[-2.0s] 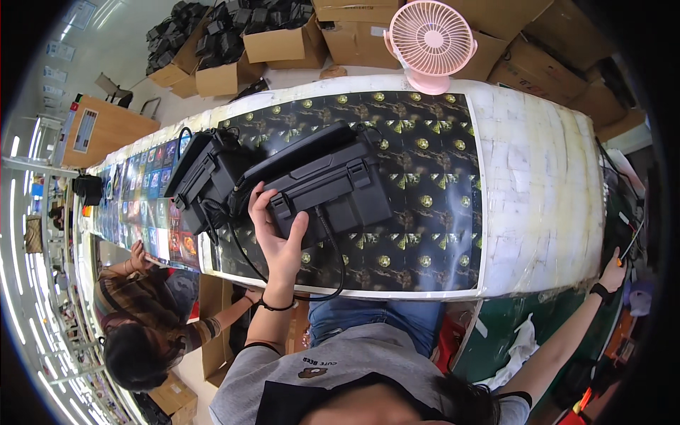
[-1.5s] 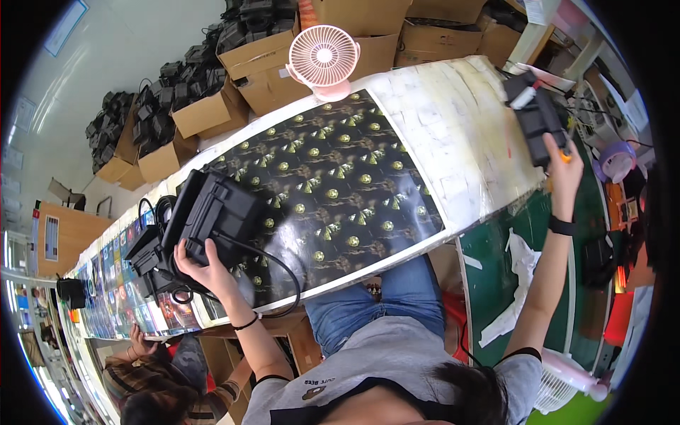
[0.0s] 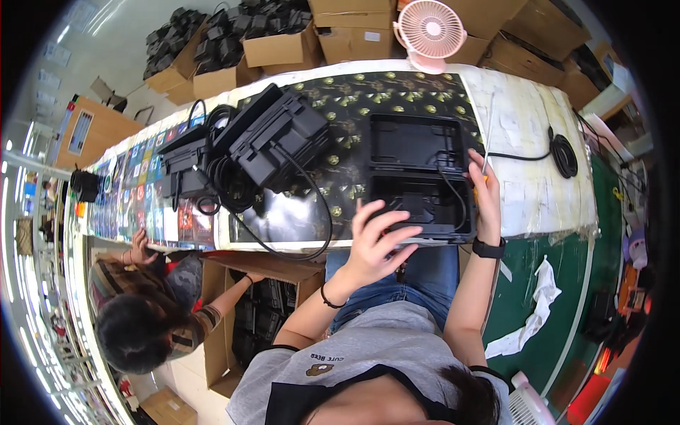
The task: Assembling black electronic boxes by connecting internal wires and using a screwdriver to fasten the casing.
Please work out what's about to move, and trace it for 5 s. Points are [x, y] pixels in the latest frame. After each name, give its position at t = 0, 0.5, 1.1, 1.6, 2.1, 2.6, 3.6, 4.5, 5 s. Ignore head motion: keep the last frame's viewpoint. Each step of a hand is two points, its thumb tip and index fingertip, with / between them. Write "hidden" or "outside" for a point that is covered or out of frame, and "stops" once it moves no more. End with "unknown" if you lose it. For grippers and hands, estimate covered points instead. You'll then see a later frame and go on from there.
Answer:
orange-handled screwdriver: [486, 165] [488, 165] [508, 165] [510, 166] [504, 170] [500, 173] stops
black electronic box: [278, 135] [278, 135] [278, 135] [240, 144] [192, 153] [221, 150] stops
black electronic box: [419, 178] [422, 176] [444, 163] [445, 163] [441, 166] [431, 172] [422, 173] stops
left hand: [408, 244]/[415, 232] [381, 252]/[381, 211] [363, 155]/[353, 125] [301, 146]/[301, 133] [247, 140]/[242, 127] [383, 245]/[387, 207] [384, 259]/[395, 251] [405, 216]/[420, 205] [430, 223]/[431, 202]
right hand: [470, 159]/[470, 148] [466, 173]/[474, 151] [486, 168]/[492, 155] [489, 170]/[493, 159] [482, 172]/[487, 163] [473, 179]/[485, 170] [466, 174]/[478, 170] [463, 182]/[479, 174] [462, 183]/[482, 183]

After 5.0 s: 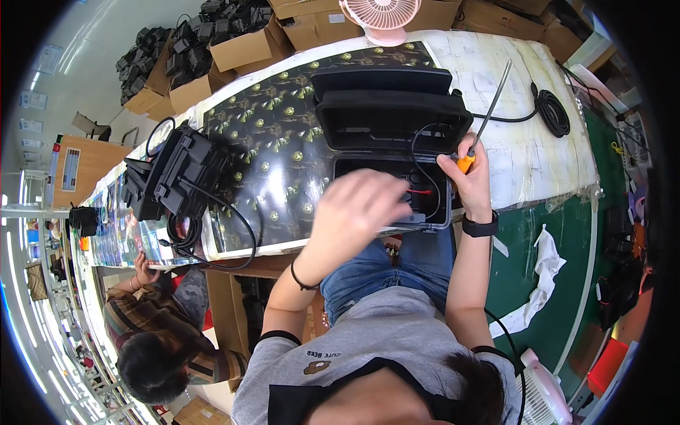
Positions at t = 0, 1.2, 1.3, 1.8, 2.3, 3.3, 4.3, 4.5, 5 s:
orange-handled screwdriver: [475, 143] [482, 142] [472, 143] [465, 136] [465, 154] [461, 134] [466, 165] [467, 154] [463, 133]
black electronic box: [391, 149] [384, 163] [382, 159] [380, 149] [377, 156] [377, 147] [382, 144] [380, 144] [382, 138]
left hand: [402, 210]/[398, 187] [349, 222]/[329, 215] [349, 219]/[335, 207] [352, 201]/[326, 183] [330, 198]/[326, 190] [336, 165]/[303, 119] [338, 147]/[311, 98] [337, 149]/[309, 99] [342, 108]/[302, 56]
right hand: [437, 159]/[460, 156] [444, 172]/[459, 124] [436, 173]/[447, 123] [432, 161]/[441, 116] [429, 179]/[441, 134] [432, 150]/[438, 105] [422, 168]/[435, 149] [424, 156]/[432, 137] [424, 137]/[436, 147]

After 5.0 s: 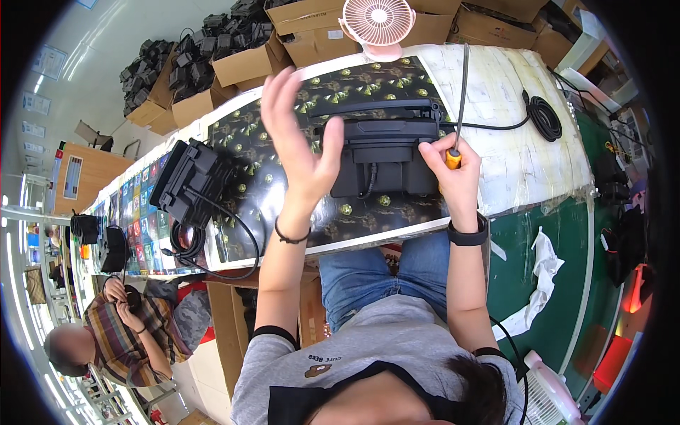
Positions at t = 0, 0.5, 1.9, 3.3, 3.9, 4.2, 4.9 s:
orange-handled screwdriver: [457, 141] [440, 126] [450, 202] [419, 200] [413, 199] [406, 200] [388, 206]
black electronic box: [380, 149] [382, 136] [373, 126] [360, 128] stops
left hand: [343, 120]/[306, 71] [380, 126]/[389, 94] [367, 131]/[360, 94] [345, 144]/[293, 125] stops
right hand: [420, 147]/[431, 156] [405, 129]/[421, 106] [444, 220]/[457, 194] [434, 230]/[423, 207] [429, 231]/[418, 202] [415, 231]/[410, 202] [398, 238]/[394, 210]

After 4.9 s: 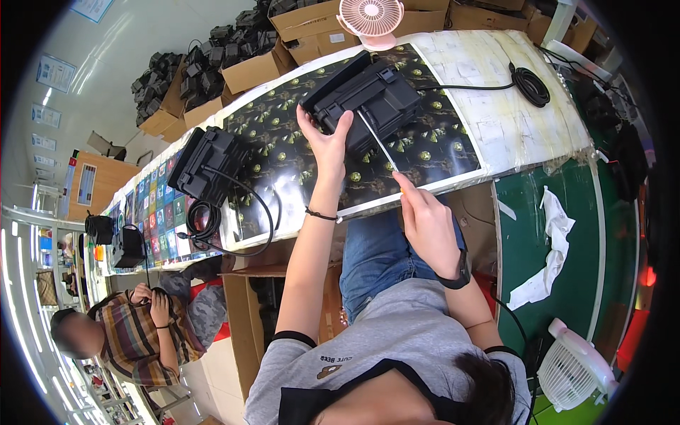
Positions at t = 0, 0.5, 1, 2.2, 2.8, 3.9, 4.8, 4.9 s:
orange-handled screwdriver: [393, 167] [389, 168] [391, 166] [480, 154] [417, 108] [438, 118] [448, 117] [443, 112]
black electronic box: [361, 103] [357, 102] [357, 102] [358, 115] [337, 149] [352, 165] [354, 177] [359, 178]
left hand: [351, 114]/[301, 104] [345, 118]/[299, 109] [345, 115]/[299, 108] [339, 130]/[299, 111] [310, 176]/[275, 145] [315, 201]/[285, 163] [351, 254]/[277, 241] [346, 256]/[289, 252]
right hand: [406, 198]/[399, 169] [400, 200]/[392, 172] [405, 199]/[395, 169] [454, 173]/[455, 149] [397, 123]/[403, 109] [402, 143]/[422, 124] [408, 134]/[429, 123] [408, 129]/[426, 119]

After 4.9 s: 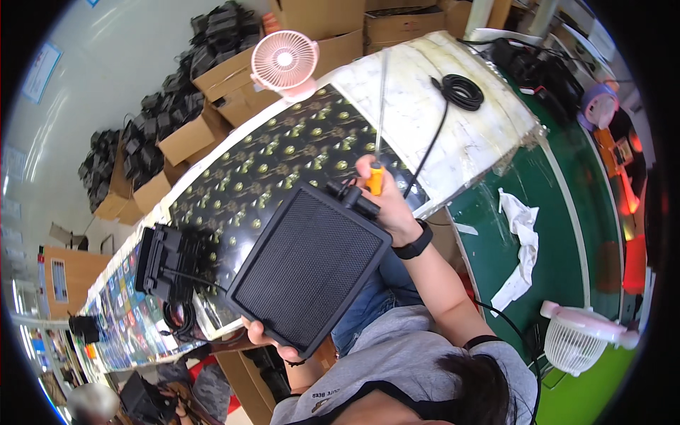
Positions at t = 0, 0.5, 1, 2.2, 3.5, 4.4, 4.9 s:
orange-handled screwdriver: [377, 161] [378, 112] [463, 98] [480, 108] [526, 74] [552, 107] [560, 118]
black electronic box: [308, 266] [283, 227] [241, 229] [172, 260] stops
black electronic box: hidden hidden hidden hidden [517, 73] [531, 92] [539, 101]
coiled black cable: [461, 91] [461, 91] [450, 92] [163, 237] stops
left hand: [321, 325]/[267, 343] [305, 272]/[265, 294] [236, 255]/[196, 265] [170, 272]/[155, 288] [388, 247]/[411, 224] [385, 242]/[413, 218] [385, 240]/[412, 217]
right hand: [345, 191]/[361, 175] [359, 124]/[371, 121] [453, 101]/[461, 95] [463, 104]/[466, 96] [524, 85]/[526, 72] [548, 112]/[554, 105] [554, 121]/[560, 117]

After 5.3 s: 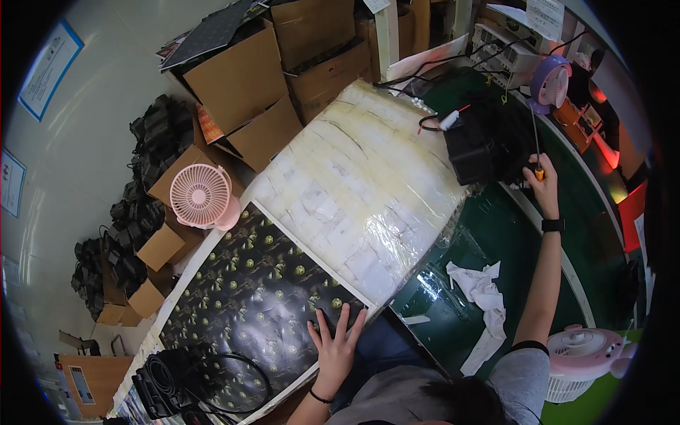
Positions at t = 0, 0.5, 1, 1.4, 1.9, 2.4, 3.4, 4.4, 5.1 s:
orange-handled screwdriver: [538, 157] [504, 204] [400, 304] [419, 317] [366, 271] [329, 327] [297, 322] [328, 319] [338, 295]
black electronic box: [487, 143] [438, 204] [341, 285] [292, 311] [268, 334] [269, 341] [263, 340] [269, 339] [279, 322]
black electronic box: hidden [505, 171] [421, 230] [389, 253] [402, 226] [401, 232] stops
coiled black cable: hidden hidden [326, 295] [276, 327] [269, 347] [271, 357] [248, 368] [227, 379] [227, 379]
left hand: [345, 336]/[364, 311] [347, 333]/[364, 308] [345, 345]/[320, 339] [320, 364]/[290, 367] [324, 358]/[311, 366] [315, 381]/[318, 375] [237, 381]/[217, 381] [281, 394]/[253, 386] [295, 384]/[290, 384]
right hand: [527, 169]/[533, 162] [495, 222]/[503, 208] [403, 314]/[403, 303] [400, 312]/[397, 304] [372, 275]/[363, 261] [309, 348]/[318, 330] [291, 350]/[300, 334] [312, 348]/[322, 329] [324, 307]/[327, 289]

